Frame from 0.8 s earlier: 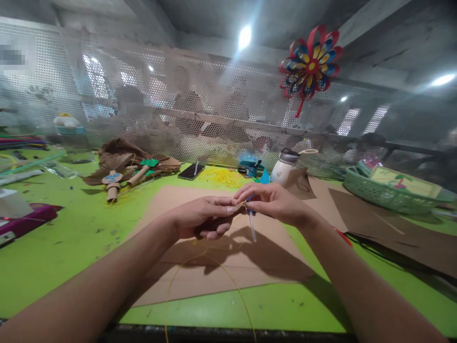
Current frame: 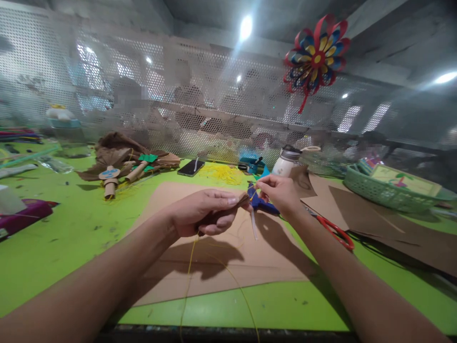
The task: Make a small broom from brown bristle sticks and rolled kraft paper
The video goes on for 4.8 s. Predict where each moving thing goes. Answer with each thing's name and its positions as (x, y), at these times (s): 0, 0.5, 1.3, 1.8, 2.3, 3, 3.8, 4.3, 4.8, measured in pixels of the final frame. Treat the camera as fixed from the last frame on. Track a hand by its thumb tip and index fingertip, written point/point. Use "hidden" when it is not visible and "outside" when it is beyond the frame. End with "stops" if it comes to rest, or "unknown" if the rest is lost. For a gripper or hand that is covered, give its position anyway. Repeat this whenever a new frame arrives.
folded brown kraft paper strip: (223, 213) (188, 178) (197, 185) (197, 187) (219, 198) (227, 201) (223, 193) (219, 190) (216, 191)
yellow string: (196, 242) (191, 216) (195, 232) (195, 232) (214, 237) (217, 242) (215, 240) (214, 237) (208, 237)
left hand: (239, 201)/(248, 210) (194, 161)/(196, 162) (197, 166)/(199, 167) (200, 168)/(202, 168) (225, 179)/(226, 182) (234, 190)/(233, 193) (227, 184)/(224, 189) (225, 182)/(221, 186) (220, 183)/(218, 185)
right hand: (256, 184)/(257, 187) (221, 193)/(219, 188) (195, 252)/(208, 272) (210, 245)/(209, 241) (221, 196)/(217, 197) (225, 200)/(223, 207) (221, 206)/(222, 211) (226, 196)/(223, 201) (229, 209)/(213, 195)

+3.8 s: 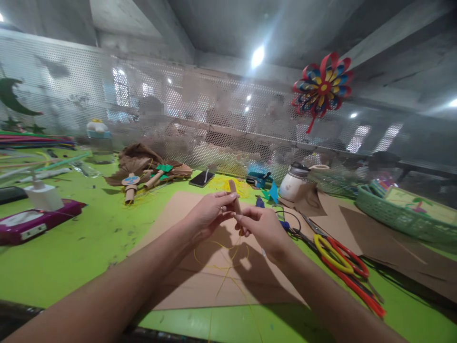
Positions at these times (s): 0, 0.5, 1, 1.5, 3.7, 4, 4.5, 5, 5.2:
folded brown kraft paper strip: (236, 205) (233, 202) (231, 202) (232, 207) (228, 203) (237, 214) (245, 226) (247, 229) (248, 225)
yellow string: (227, 250) (227, 247) (221, 246) (221, 250) (217, 243) (219, 248) (226, 259) (229, 263) (230, 263)
left hand: (241, 196)/(237, 201) (238, 194)/(235, 198) (234, 195)/(232, 197) (237, 200)/(235, 200) (232, 195)/(235, 197) (246, 206)/(246, 210) (253, 214)/(255, 216) (257, 211)/(259, 220) (260, 219)/(264, 221)
right hand: (233, 217)/(234, 222) (239, 207)/(236, 212) (242, 220)/(229, 206) (246, 220)/(230, 214) (285, 190)/(284, 190) (266, 201)/(263, 197) (249, 223)/(249, 194) (250, 218)/(251, 200) (251, 217)/(253, 199)

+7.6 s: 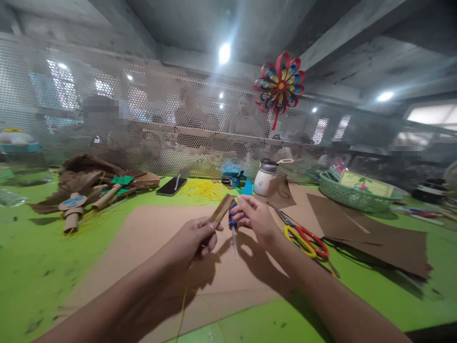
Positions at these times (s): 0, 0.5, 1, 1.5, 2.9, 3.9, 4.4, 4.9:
folded brown kraft paper strip: (218, 217) (192, 212) (197, 226) (196, 228) (212, 230) (217, 234) (219, 235) (215, 232)
yellow string: (186, 286) (180, 275) (182, 281) (180, 281) (205, 257) (203, 271) (203, 274) (197, 273)
blue hot glue gun: (234, 216) (234, 216) (231, 216) (238, 199) (247, 194) (261, 188) stops
left hand: (219, 224)/(221, 230) (197, 213)/(202, 216) (200, 227)/(208, 233) (201, 230)/(209, 232) (206, 237)/(216, 247) (211, 242)/(218, 253) (217, 239)/(223, 253) (213, 236)/(219, 247)
right hand: (238, 197)/(236, 200) (252, 198)/(257, 209) (250, 227)/(237, 217) (245, 211)/(245, 201) (244, 213)/(242, 205) (250, 204)/(250, 188) (250, 202)/(251, 190) (253, 197)/(256, 189)

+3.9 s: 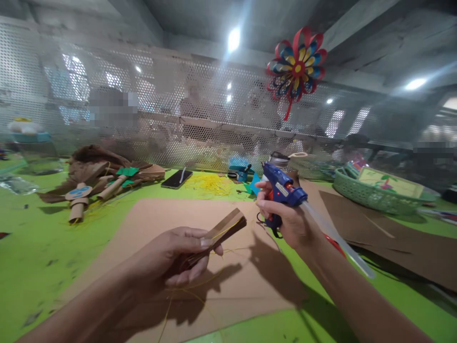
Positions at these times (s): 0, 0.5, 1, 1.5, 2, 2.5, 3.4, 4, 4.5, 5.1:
folded brown kraft paper strip: (221, 234) (223, 235) (219, 231) (219, 227) (207, 215) (186, 210) (197, 216) stops
yellow string: (204, 276) (204, 279) (197, 276) (196, 277) (190, 268) (175, 270) (186, 277) (184, 279) (185, 276) (181, 276)
blue hot glue gun: (282, 187) (280, 187) (283, 185) (265, 199) hidden hidden (246, 206) (236, 222) (246, 212) (246, 208)
left hand: (214, 243)/(221, 255) (220, 240)/(227, 255) (216, 236)/(223, 248) (214, 239)/(223, 247) (209, 228)/(224, 219) (194, 214)/(200, 217) (205, 223)/(209, 221) stops
right hand: (260, 202)/(260, 184) (259, 199)/(261, 185) (262, 194)/(266, 185) (247, 207)/(250, 199) unknown

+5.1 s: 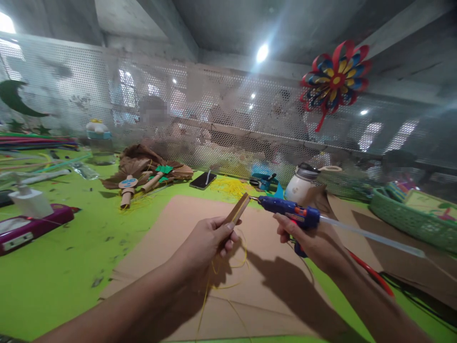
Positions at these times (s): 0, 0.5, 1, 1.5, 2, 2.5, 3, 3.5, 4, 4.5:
right hand: (277, 216)/(280, 232) (275, 220)/(282, 236) (275, 218)/(284, 237) (278, 215)/(287, 237) (276, 216)/(282, 236) (279, 212)/(283, 235) (283, 211)/(276, 219) (280, 216)/(275, 227) (274, 221)/(277, 242) (275, 223)/(279, 240)

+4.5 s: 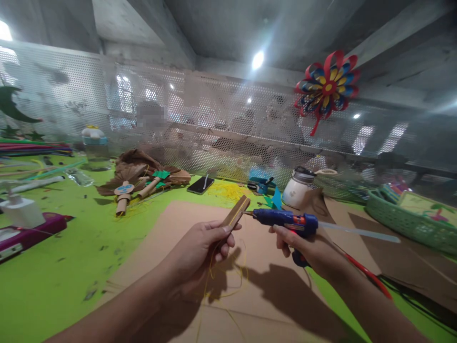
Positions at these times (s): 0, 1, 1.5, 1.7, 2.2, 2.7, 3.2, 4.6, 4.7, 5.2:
blue hot glue gun: (288, 222) (283, 229) (284, 229) (283, 232) (283, 229) (287, 224) (291, 224) (288, 222) (288, 222) (285, 225)
right hand: (273, 228)/(277, 245) (269, 236)/(276, 250) (271, 238)/(279, 251) (270, 244)/(270, 245) (269, 238)/(276, 251) (273, 231)/(283, 246) (274, 229)/(280, 244) (273, 227)/(282, 245) (272, 228)/(281, 246) (268, 232)/(279, 251)

